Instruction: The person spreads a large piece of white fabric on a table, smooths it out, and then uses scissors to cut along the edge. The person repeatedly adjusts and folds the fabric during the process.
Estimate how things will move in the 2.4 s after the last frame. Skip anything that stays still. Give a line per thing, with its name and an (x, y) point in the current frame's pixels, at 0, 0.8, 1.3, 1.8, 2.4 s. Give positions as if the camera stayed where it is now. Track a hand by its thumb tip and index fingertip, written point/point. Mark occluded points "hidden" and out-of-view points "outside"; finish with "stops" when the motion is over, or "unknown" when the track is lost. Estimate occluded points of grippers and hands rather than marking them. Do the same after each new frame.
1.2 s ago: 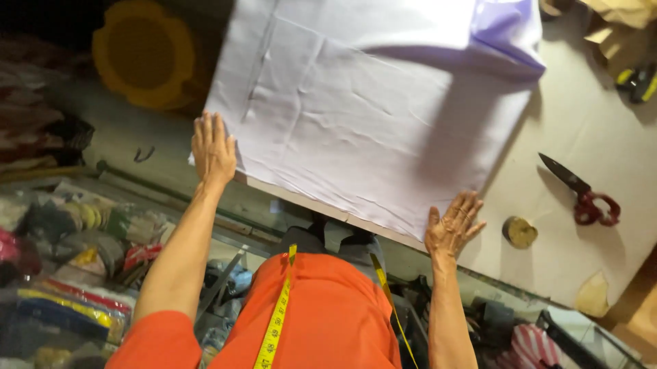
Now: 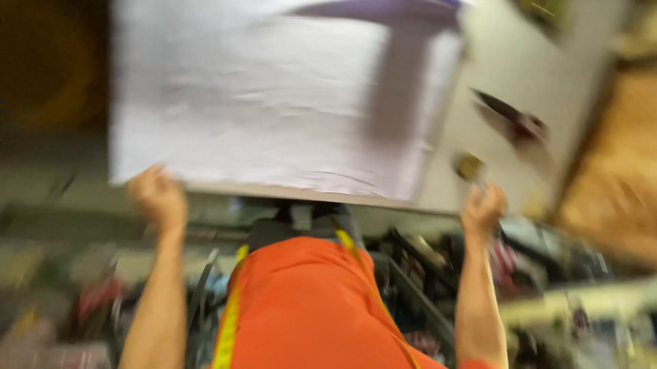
red-handled scissors: (516, 117) (526, 114) (521, 117) (310, 235) (158, 236)
left hand: (161, 179)/(158, 168) (244, 204)/(235, 192) (208, 232)/(207, 225) (158, 192)/(162, 187) (129, 184)/(129, 174)
right hand: (476, 187)/(487, 183) (533, 132)/(532, 117) (512, 133)/(524, 129) (324, 251)/(323, 232) (174, 259)/(191, 267)

